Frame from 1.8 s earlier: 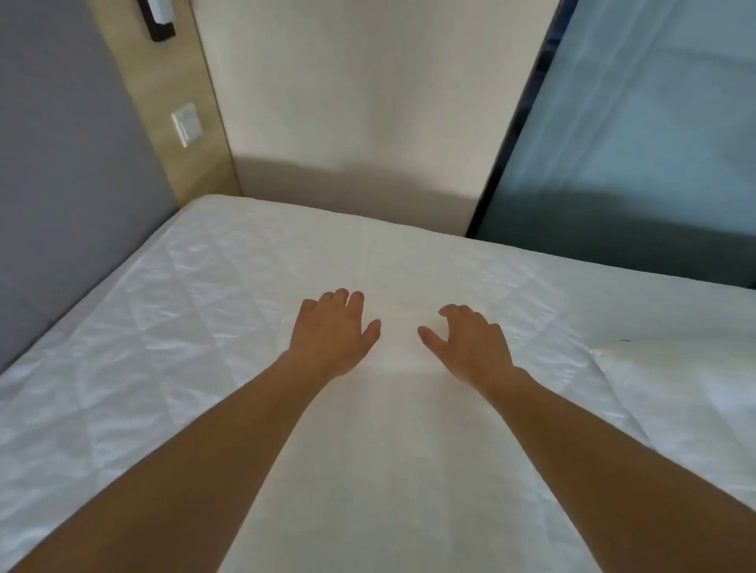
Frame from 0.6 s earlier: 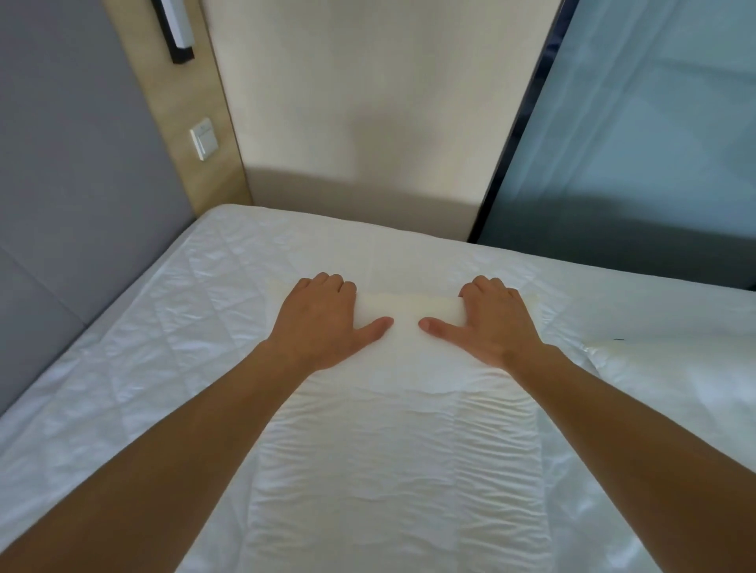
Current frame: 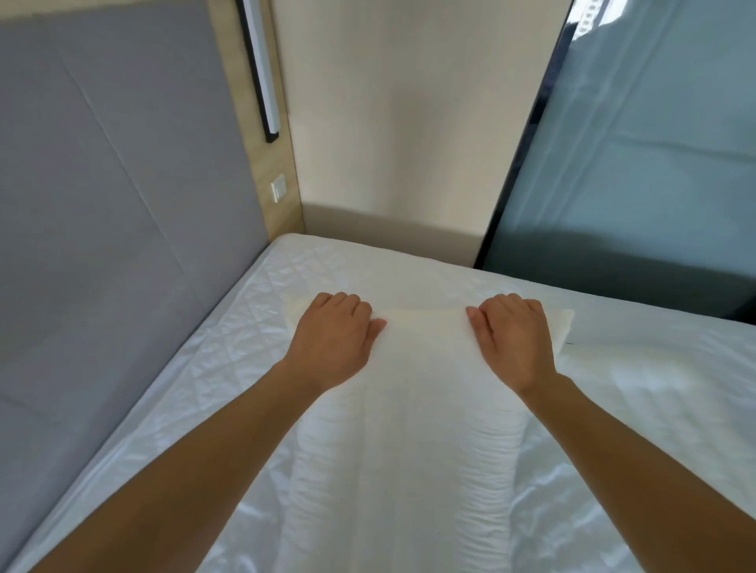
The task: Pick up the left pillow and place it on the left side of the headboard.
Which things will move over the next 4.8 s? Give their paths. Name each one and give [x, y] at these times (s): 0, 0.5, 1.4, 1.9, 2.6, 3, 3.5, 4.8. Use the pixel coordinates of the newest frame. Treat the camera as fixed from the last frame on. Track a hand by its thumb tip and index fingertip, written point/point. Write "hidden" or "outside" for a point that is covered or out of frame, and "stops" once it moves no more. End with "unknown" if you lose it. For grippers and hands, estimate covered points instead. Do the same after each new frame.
white ribbed pillow: [408, 449] [453, 562] outside outside outside outside outside outside
left hand: [376, 315]/[356, 322] [344, 290]/[329, 319] [359, 572]/[190, 533] outside unknown
right hand: [476, 303]/[488, 325] [528, 264]/[535, 300] [465, 525]/[550, 408] [161, 555]/[352, 340] outside outside outside outside

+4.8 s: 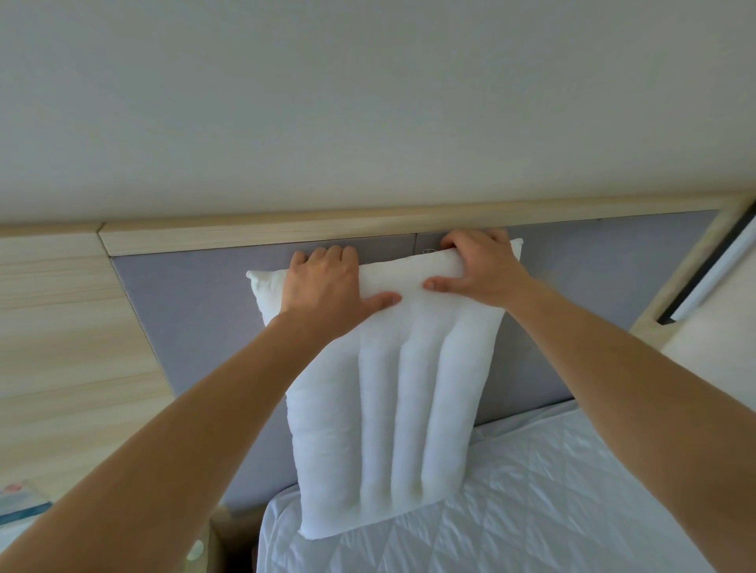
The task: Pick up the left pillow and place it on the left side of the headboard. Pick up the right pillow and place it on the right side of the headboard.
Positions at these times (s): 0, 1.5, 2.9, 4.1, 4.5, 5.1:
white ribbed pillow: [387, 396] [362, 349] stops

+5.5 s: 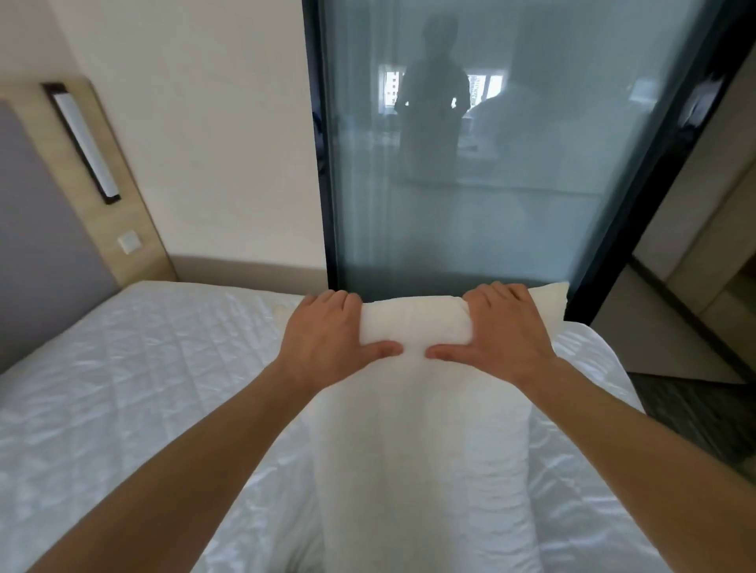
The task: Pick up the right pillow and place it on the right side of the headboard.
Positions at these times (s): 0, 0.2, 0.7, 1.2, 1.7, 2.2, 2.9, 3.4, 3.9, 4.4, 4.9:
white ribbed pillow: [425, 443] [437, 459] [303, 504] outside outside outside outside outside outside outside outside
left hand: [401, 344]/[350, 318] [415, 347]/[343, 320] [164, 378]/[21, 333] outside outside outside outside outside outside outside outside
right hand: [427, 351]/[473, 316] [450, 353]/[510, 309] [255, 352]/[355, 252] outside outside outside outside outside outside outside outside

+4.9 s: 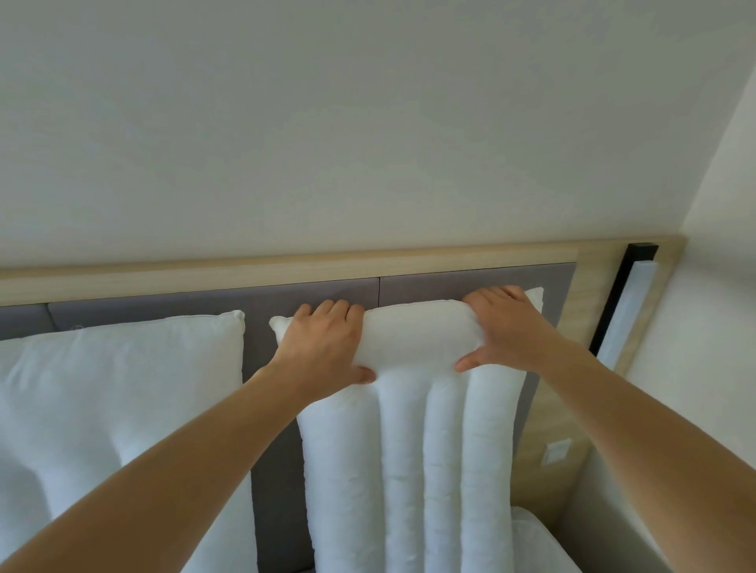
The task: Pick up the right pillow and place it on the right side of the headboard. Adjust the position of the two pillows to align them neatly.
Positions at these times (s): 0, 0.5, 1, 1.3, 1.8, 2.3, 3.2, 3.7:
white ribbed pillow: [112, 437] [112, 437] [112, 437] [112, 437] [99, 529] [77, 545] [66, 544] outside
white ribbed pillow: [413, 439] [420, 442] [421, 458] stops
left hand: [376, 372]/[356, 320] [391, 375]/[369, 316] [327, 342]/[303, 288] [126, 368]/[113, 288] outside outside [7, 428]/[19, 328] outside/[6, 321]
right hand: [454, 372]/[464, 311] [469, 372]/[473, 302] [386, 354]/[408, 279] [212, 365]/[247, 281] [110, 428]/[163, 337] [127, 426]/[166, 348] [156, 424]/[197, 305] [119, 432]/[166, 304]

